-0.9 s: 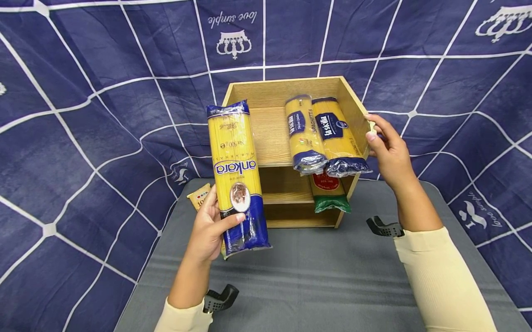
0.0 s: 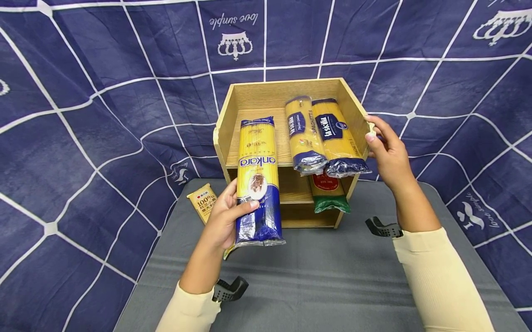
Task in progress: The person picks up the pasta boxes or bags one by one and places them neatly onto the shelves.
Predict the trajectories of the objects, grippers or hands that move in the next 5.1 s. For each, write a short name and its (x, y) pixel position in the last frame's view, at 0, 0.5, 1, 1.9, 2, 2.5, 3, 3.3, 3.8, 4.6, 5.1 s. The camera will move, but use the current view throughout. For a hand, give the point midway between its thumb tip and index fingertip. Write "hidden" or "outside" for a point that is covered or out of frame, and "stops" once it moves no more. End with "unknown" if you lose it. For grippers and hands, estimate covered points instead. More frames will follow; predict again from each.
blue and yellow Ankara spaghetti bag: (258, 172) (264, 165) (268, 158) (269, 158) (268, 157) (271, 155) (272, 147) (273, 143) (272, 142) (272, 140) (273, 136)
left hand: (249, 188) (256, 181) (262, 173) (258, 194) (264, 201) (268, 196) (270, 182) (271, 174) (272, 182) (274, 173) (274, 165)

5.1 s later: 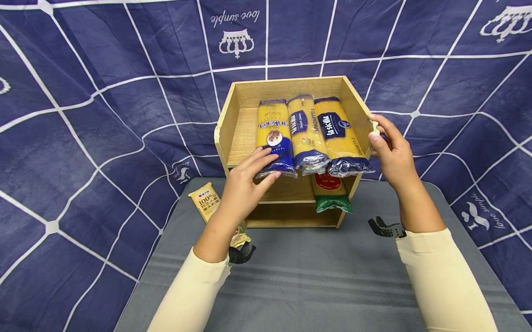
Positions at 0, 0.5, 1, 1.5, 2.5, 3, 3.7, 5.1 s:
left hand: (276, 165) (276, 162) (272, 166) (248, 176) (210, 207) (206, 219) (204, 233) (212, 235)

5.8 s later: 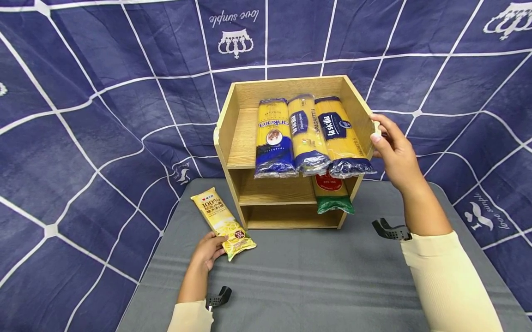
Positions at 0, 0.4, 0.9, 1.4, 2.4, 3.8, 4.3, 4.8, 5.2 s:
pale yellow 100% pasta bag: (222, 221) (222, 225) (220, 226) (221, 228) (218, 229) (218, 228) (227, 232) (239, 230) (252, 230)
left hand: (221, 237) (221, 240) (221, 238) (220, 241) (221, 248) (222, 254) (228, 257) (238, 256) (245, 258)

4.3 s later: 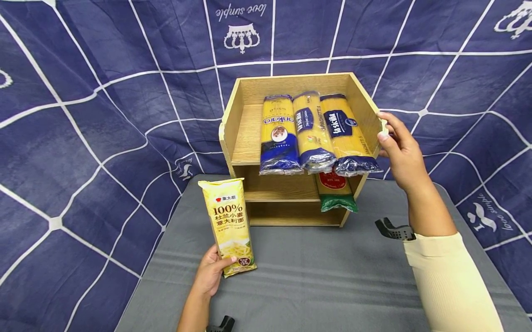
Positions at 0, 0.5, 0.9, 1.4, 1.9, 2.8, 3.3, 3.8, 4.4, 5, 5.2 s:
pale yellow 100% pasta bag: (230, 229) (243, 227) (255, 227) (256, 226) (257, 224) (257, 213) (257, 202) (258, 195) (258, 194) stops
left hand: (230, 253) (240, 253) (248, 255) (250, 250) (250, 248) (248, 232) (245, 219) (246, 211) (244, 219) (246, 227) (246, 224)

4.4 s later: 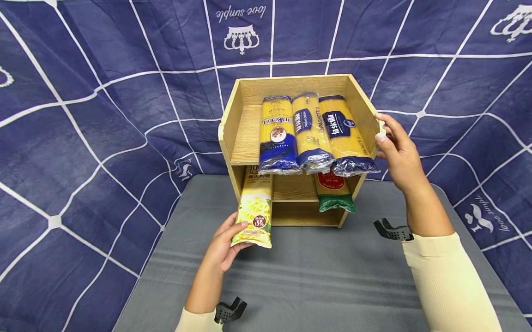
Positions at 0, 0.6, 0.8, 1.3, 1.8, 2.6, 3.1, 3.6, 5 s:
pale yellow 100% pasta bag: (257, 194) (258, 193) (258, 191) (258, 187) (258, 185) (258, 185) (259, 183) stops
left hand: (243, 219) (245, 226) (245, 224) (246, 214) (246, 210) (258, 220) (257, 211) (258, 204) (244, 201)

